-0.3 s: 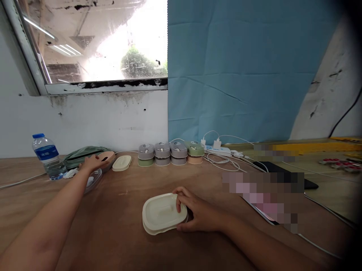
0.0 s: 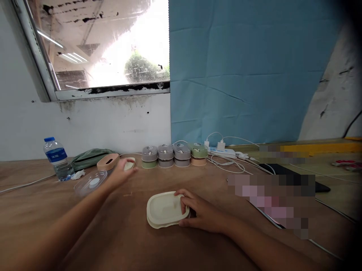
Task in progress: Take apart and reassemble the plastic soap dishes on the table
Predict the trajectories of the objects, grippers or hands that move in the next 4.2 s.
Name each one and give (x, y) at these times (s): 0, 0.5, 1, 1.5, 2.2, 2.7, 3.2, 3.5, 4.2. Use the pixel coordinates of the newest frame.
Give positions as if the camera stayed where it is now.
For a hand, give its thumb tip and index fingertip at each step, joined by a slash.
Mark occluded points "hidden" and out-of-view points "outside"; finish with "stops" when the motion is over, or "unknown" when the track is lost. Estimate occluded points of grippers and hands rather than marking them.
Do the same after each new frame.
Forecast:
cream soap dish base: (167, 209) (169, 200) (123, 160) (127, 158) stops
left hand: (135, 169)/(133, 163) (155, 217)/(157, 206) (131, 172)/(129, 170) (131, 163)/(131, 161) (129, 166)/(129, 165) (130, 167)/(131, 166) (130, 166)/(129, 166) (130, 169)/(128, 165) (128, 169)/(127, 166)
right hand: (182, 226)/(185, 215) (181, 206)/(183, 200) (188, 195)/(186, 190) (186, 207)/(186, 206) stops

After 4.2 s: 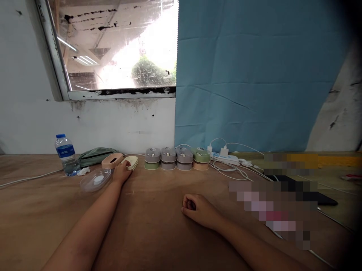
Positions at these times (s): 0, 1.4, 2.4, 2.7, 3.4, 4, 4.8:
gray slotted soap dish: (153, 156) (147, 167) (171, 205) (172, 204) (172, 208) stops
clear lid with sticker: (153, 152) (146, 162) (170, 197) (171, 200) (171, 201) (171, 200) (172, 183)
left hand: (131, 169)/(130, 166) (147, 174)/(139, 164) (154, 223)/(158, 195) (155, 225)/(159, 192) (153, 228)/(161, 194) (153, 225)/(161, 193) (154, 183)/(159, 183)
right hand: (186, 210)/(186, 210) (186, 205)/(186, 205) (189, 215)/(180, 184) (189, 219)/(180, 183) (187, 223)/(179, 188) (185, 223)/(179, 188) (190, 185)/(184, 181)

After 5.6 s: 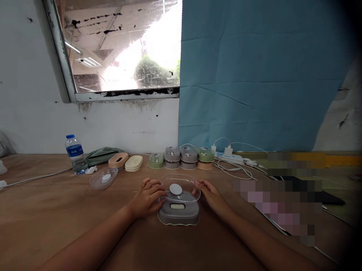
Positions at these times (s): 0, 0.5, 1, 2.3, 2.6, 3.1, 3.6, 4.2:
clear lid with sticker: (179, 190) (160, 174) (106, 173) hidden (106, 175) stops
left hand: (164, 199)/(168, 196) (148, 189)/(151, 187) (110, 170)/(109, 170) unknown
right hand: (196, 181)/(194, 186) (196, 184)/(194, 183) (194, 188)/(193, 185) (194, 190)/(193, 188) stops

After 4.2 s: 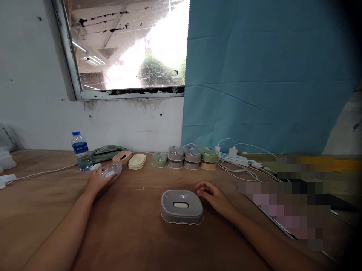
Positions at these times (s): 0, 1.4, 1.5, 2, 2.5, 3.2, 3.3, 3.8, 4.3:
gray slotted soap dish: (182, 206) (182, 206) (182, 206) (182, 206) (182, 206) (180, 206) (182, 204) (180, 204) (179, 198)
left hand: (116, 174)/(105, 170) (114, 173)/(102, 167) (114, 172)/(102, 167) (114, 171)/(101, 168) (117, 174)/(104, 168) (153, 186)/(152, 173) (167, 212)/(169, 187) (164, 224)/(168, 200) (161, 212)/(165, 195)
right hand: (198, 191)/(196, 189) (197, 191)/(196, 189) (198, 191)/(196, 189) (197, 190)/(196, 189) (197, 191)/(196, 189) (194, 229)/(183, 191) (194, 227)/(186, 187) (194, 225)/(190, 182) (195, 229)/(190, 182)

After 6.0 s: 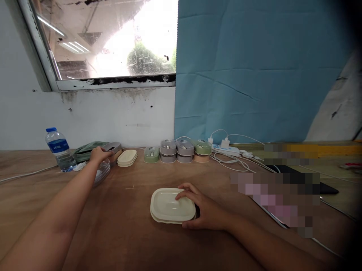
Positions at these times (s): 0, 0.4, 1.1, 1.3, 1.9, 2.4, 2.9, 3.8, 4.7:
cream soap dish base: (173, 205) (173, 205) (173, 205) (175, 206) (171, 193) (128, 150) (127, 153) stops
green slotted soap dish: (151, 155) (151, 155) (151, 155) (151, 155) (151, 155) (151, 155) (151, 155) (154, 153) (165, 191)
clear lid with sticker: (151, 151) (151, 151) (151, 151) (151, 151) (151, 151) (151, 151) (151, 151) (153, 150) (165, 183)
left hand: (114, 153)/(105, 151) (113, 153)/(105, 152) (131, 156)/(127, 150) (155, 204)/(159, 201) (155, 207)/(161, 207) (131, 162)/(133, 160) (127, 159)/(130, 157) (159, 158)/(149, 148) (154, 208)/(151, 181)
right hand: (186, 230)/(177, 202) (186, 230)/(177, 202) (186, 231)/(176, 201) (187, 228)/(178, 201) (190, 203)/(183, 180) (189, 199)/(184, 198) (188, 202)/(185, 204) (188, 203)/(184, 204) (187, 202)/(185, 174)

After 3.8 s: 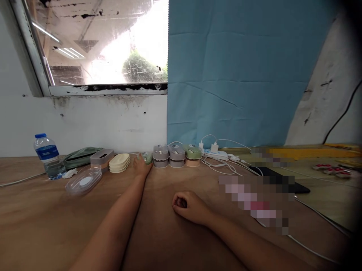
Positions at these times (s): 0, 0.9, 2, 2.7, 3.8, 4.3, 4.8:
green slotted soap dish: (147, 158) (152, 198) (155, 211) (155, 210) (155, 211) (160, 210) (160, 209)
clear lid with sticker: (146, 155) (152, 189) (156, 206) (156, 203) (141, 191) (78, 176) (80, 178)
left hand: (152, 163)/(142, 154) (145, 213)/(142, 186) (147, 229)/(151, 195) (146, 228)/(151, 193) (133, 192)/(134, 190) (79, 187)/(82, 183) (81, 186)/(83, 185)
right hand: (178, 207)/(174, 209) (176, 206)/(175, 179) (178, 223)/(169, 188) (175, 221)/(171, 183) (179, 204)/(180, 182) (179, 204)/(171, 190) (177, 211)/(170, 194)

